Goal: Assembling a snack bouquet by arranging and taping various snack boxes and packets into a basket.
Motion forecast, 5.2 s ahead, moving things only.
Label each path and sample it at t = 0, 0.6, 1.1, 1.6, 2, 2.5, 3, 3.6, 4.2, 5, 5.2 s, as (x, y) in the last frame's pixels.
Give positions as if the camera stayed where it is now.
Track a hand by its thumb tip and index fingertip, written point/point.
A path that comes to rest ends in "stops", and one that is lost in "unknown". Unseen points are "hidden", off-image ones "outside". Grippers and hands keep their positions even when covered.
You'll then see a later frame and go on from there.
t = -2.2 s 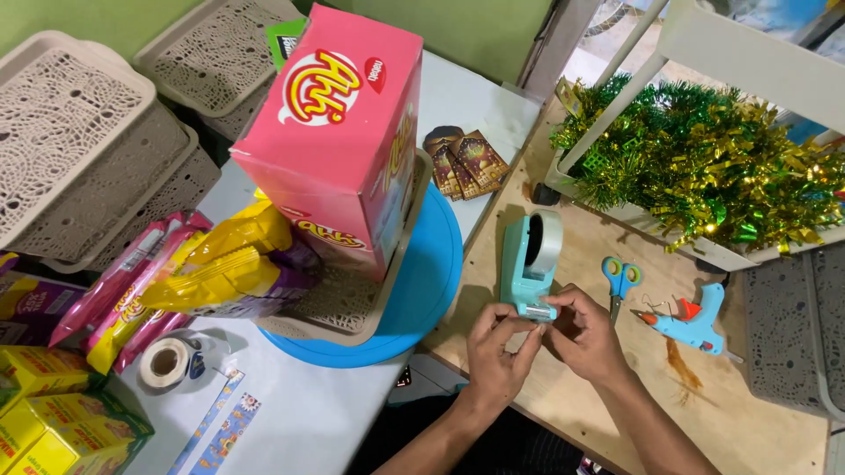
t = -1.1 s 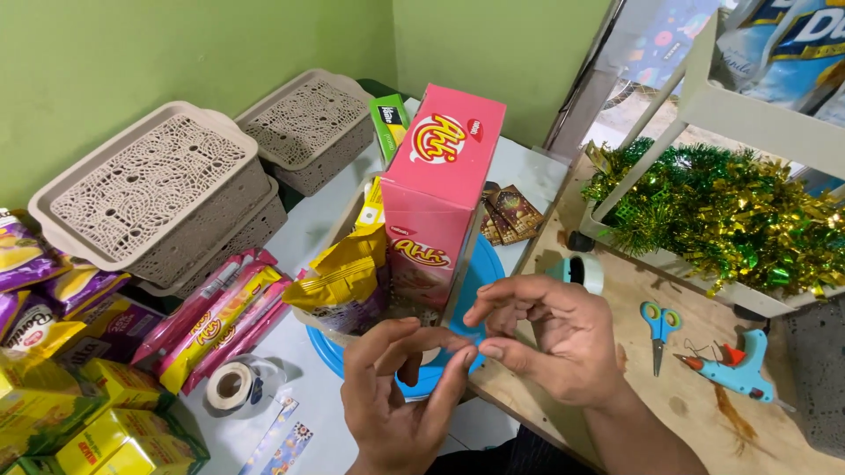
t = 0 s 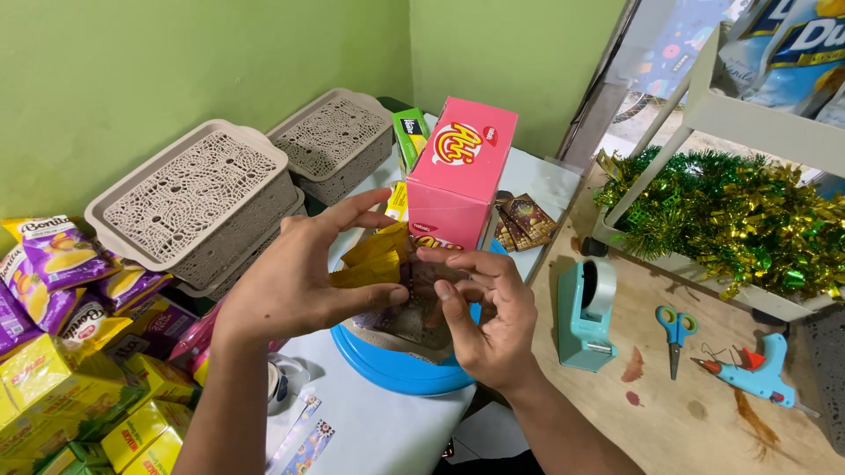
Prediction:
yellow and purple Bonita packets: (374, 270) (374, 278) (374, 278) (377, 284) stops
strip of clear tape: (425, 273) (417, 259) (417, 252) (419, 251) (421, 252) hidden hidden hidden hidden hidden hidden
left hand: (399, 296)/(387, 189) (414, 251)/(398, 179) (393, 231)/(412, 172) (401, 239)/(421, 181) (404, 237)/(423, 192) (436, 239)/(429, 187) (431, 233)/(420, 185) (413, 230)/(423, 180) (429, 226)/(423, 181) (421, 235)/(409, 160) (416, 241)/(397, 140)
right hand: (440, 286)/(449, 265) (433, 291)/(438, 272) (428, 298)/(432, 282) (421, 304)/(423, 296) (423, 318)/(429, 316) (481, 290)/(484, 281) (473, 249)/(504, 200) (435, 231)/(515, 166) (432, 230)/(510, 171) (419, 235)/(509, 170) (416, 237)/(514, 172)

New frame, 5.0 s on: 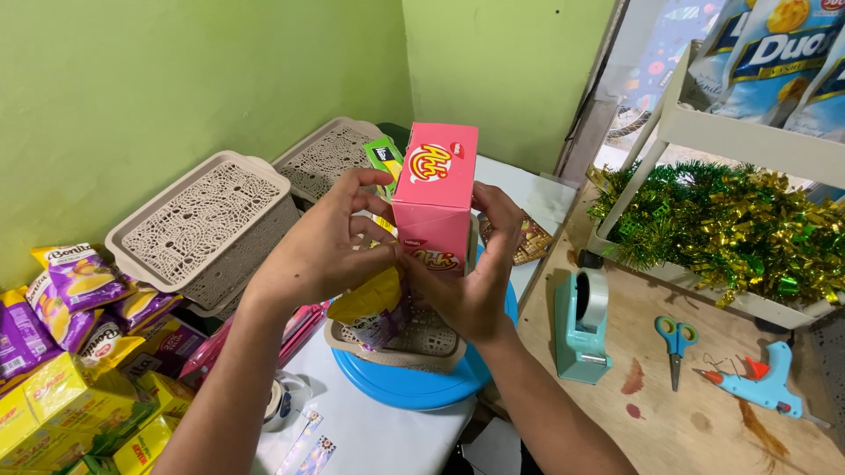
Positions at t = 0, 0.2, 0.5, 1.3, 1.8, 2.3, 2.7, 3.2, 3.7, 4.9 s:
beige lace-pattern basket of snacks: (415, 339) (415, 339) (415, 339) (410, 324) (404, 318) (423, 309) stops
tall pink Ahh box: (434, 206) (436, 205) (435, 205) (445, 210) (407, 166) (383, 163) stops
yellow and purple Bonita packets: (370, 301) (370, 301) (370, 300) (388, 294) (474, 261) (480, 223) stops
left hand: (401, 251)/(390, 182) (396, 257)/(378, 164) (399, 256)/(379, 155) (329, 340)/(319, 313) (402, 389)/(383, 353) (361, 376)/(322, 361) (377, 381)/(350, 361) (377, 379)/(357, 364) (377, 379)/(358, 364) (376, 374)/(359, 373)
right hand: (398, 251)/(477, 188) (394, 252)/(482, 190) (399, 249)/(479, 191) (479, 351)/(463, 350) (492, 354)/(490, 317) (502, 340)/(499, 299) (495, 361)/(512, 297) (486, 381)/(504, 319) stops

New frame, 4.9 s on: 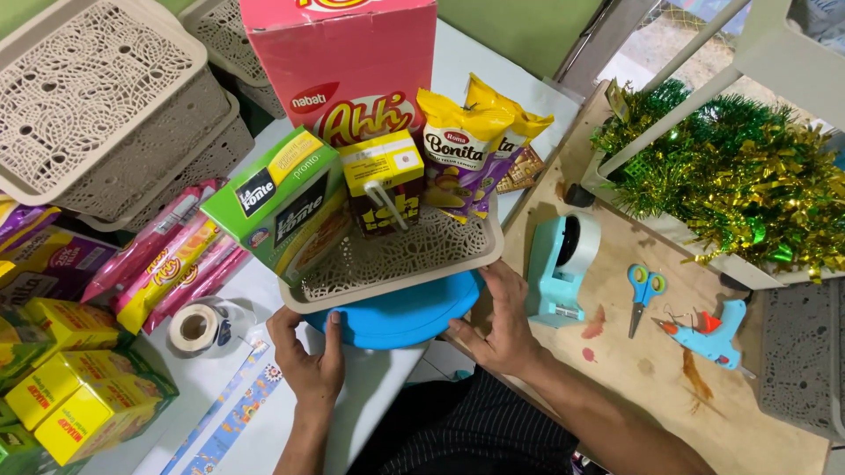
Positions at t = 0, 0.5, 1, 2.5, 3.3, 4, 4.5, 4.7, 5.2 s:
beige lace-pattern basket of snacks: (393, 257) (393, 257) (393, 257) (398, 241) (392, 255) (399, 250) (396, 254) (407, 243) (411, 247)
tall pink Ahh box: (346, 69) (346, 69) (346, 69) (292, 72) (343, 45) (310, 59) (353, 48) (325, 58) (328, 51)
yellow and purple Bonita packets: (475, 148) (475, 148) (475, 148) (430, 99) (465, 149) (446, 116) (474, 156) (461, 126) (463, 134)
pink and yellow Ahh stick packets: (166, 268) (166, 268) (166, 268) (166, 268) (166, 268) (166, 268) (166, 268) (166, 268) (194, 243)
left hand: (329, 314)/(309, 311) (329, 315)/(306, 301) (332, 311)/(307, 296) (299, 327)/(297, 308) (293, 313)/(280, 287) (290, 333)/(314, 321) (290, 330)/(297, 318) (280, 330)/(266, 314) (199, 244)/(186, 225)
right hand: (452, 323)/(482, 268) (455, 323)/(486, 265) (453, 321)/(488, 264) (461, 330)/(475, 286) (471, 333)/(477, 296) (467, 313)/(475, 276) (462, 335)/(465, 300) (468, 325)/(478, 289) (465, 336)/(475, 295)

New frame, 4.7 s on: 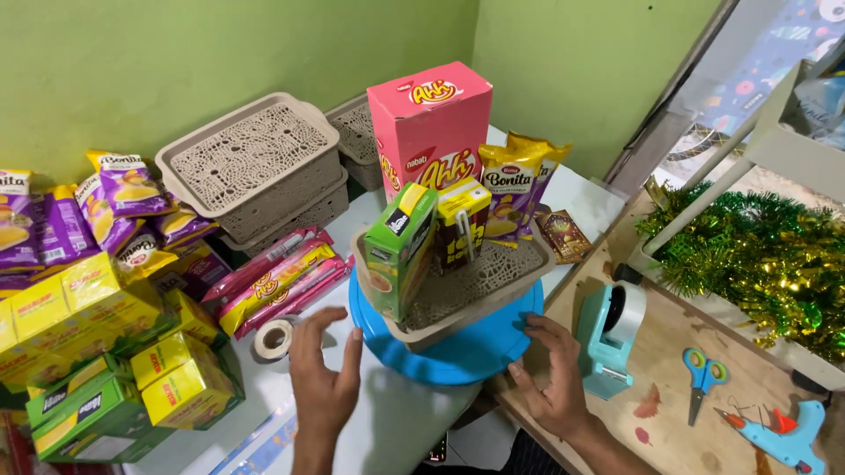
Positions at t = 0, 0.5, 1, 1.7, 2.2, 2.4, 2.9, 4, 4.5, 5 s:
pink and yellow Ahh stick packets: (271, 284) (291, 271) (244, 228) (276, 251) (260, 207) (203, 313) (440, 333) (448, 339) (456, 265) (443, 129)
left hand: (355, 330)/(346, 318) (295, 272)/(288, 258) (255, 262)/(220, 237) (302, 252)/(278, 233) (297, 230)/(255, 224) (213, 326)/(242, 288) (443, 383)/(440, 322) (449, 342)/(447, 332) (428, 337)/(396, 282) (383, 181)/(372, 155)
right hand: (513, 365)/(524, 332) (509, 374)/(521, 336) (508, 383)/(521, 350) (501, 377)/(513, 345) (506, 381)/(517, 354) (499, 398)/(504, 392) (453, 332)/(444, 321) (456, 332)/(456, 286) (562, 223)/(560, 179) (526, 95)/(521, 64)

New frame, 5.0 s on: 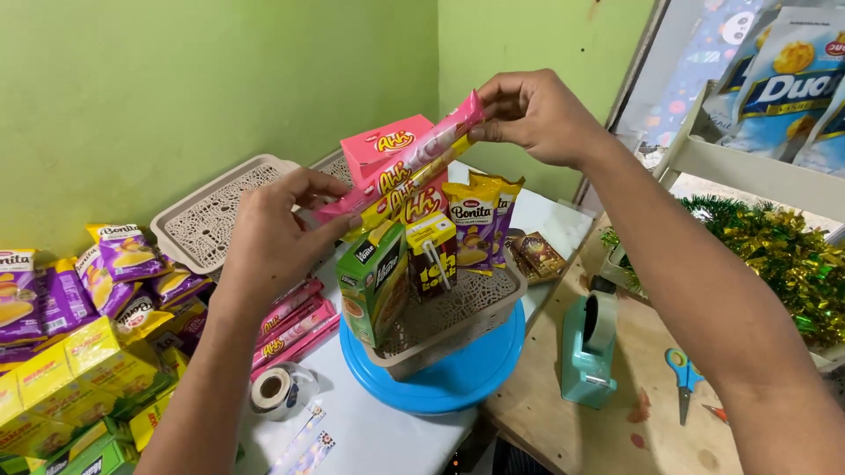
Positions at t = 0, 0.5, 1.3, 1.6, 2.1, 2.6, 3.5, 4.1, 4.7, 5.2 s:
beige lace-pattern basket of snacks: (442, 314) (442, 314) (442, 314) (443, 317) (421, 320) (428, 319) stops
tall pink Ahh box: (393, 169) (393, 169) (393, 169) (413, 174) (429, 176) (417, 169) stops
yellow and purple Bonita packets: (479, 222) (479, 222) (479, 222) (485, 225) (491, 254) (489, 241) stops
pink and yellow Ahh stick packets: (403, 172) (416, 163) (418, 160) (421, 160) (436, 169) (432, 161) (432, 167) (430, 163) stops
strip of clear tape: hidden hidden hidden hidden hidden hidden hidden hidden (601, 381) (576, 390)
left hand: (357, 220)/(346, 199) (405, 190)/(393, 118) (404, 189)/(393, 151) (401, 188)/(397, 151) (400, 182)/(413, 144) (405, 178)/(390, 153) (405, 182)/(392, 162) (401, 183)/(385, 167) stops
right hand: (472, 137)/(465, 112) (470, 143)/(464, 117) (490, 364)/(492, 351) (464, 447)/(459, 396) (445, 459)/(434, 434) (441, 469)/(430, 441) (609, 359)/(600, 368) (603, 364)/(597, 366) (614, 370)/(606, 375) (583, 388)/(577, 392)

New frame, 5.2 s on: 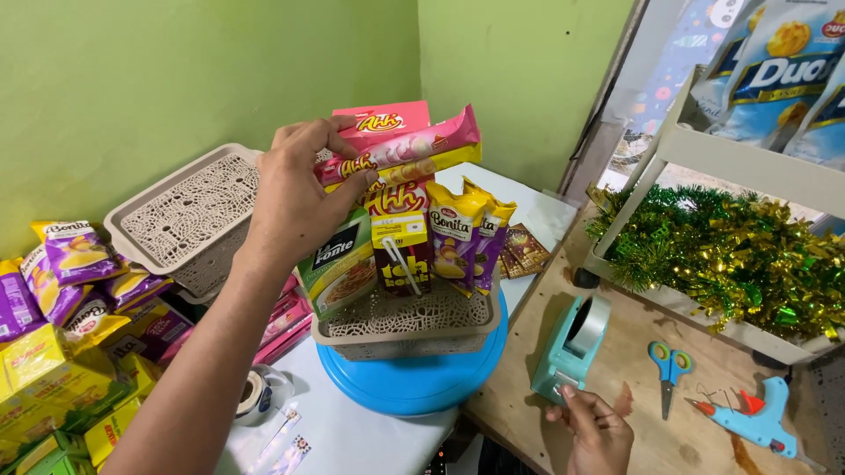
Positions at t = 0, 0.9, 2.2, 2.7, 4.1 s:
pink and yellow Ahh stick packets: (399, 153) (400, 153) (389, 156) (381, 161) (395, 157)
teal tape dispenser: (570, 347) (570, 347) (561, 363) stops
strip of clear tape: (561, 388) (556, 391) (397, 117) (396, 132) (395, 120)
right hand: (568, 387)/(562, 390) (560, 390)/(557, 419) (400, 116)/(381, 58) (408, 138)/(381, 84) (386, 115)/(384, 84)

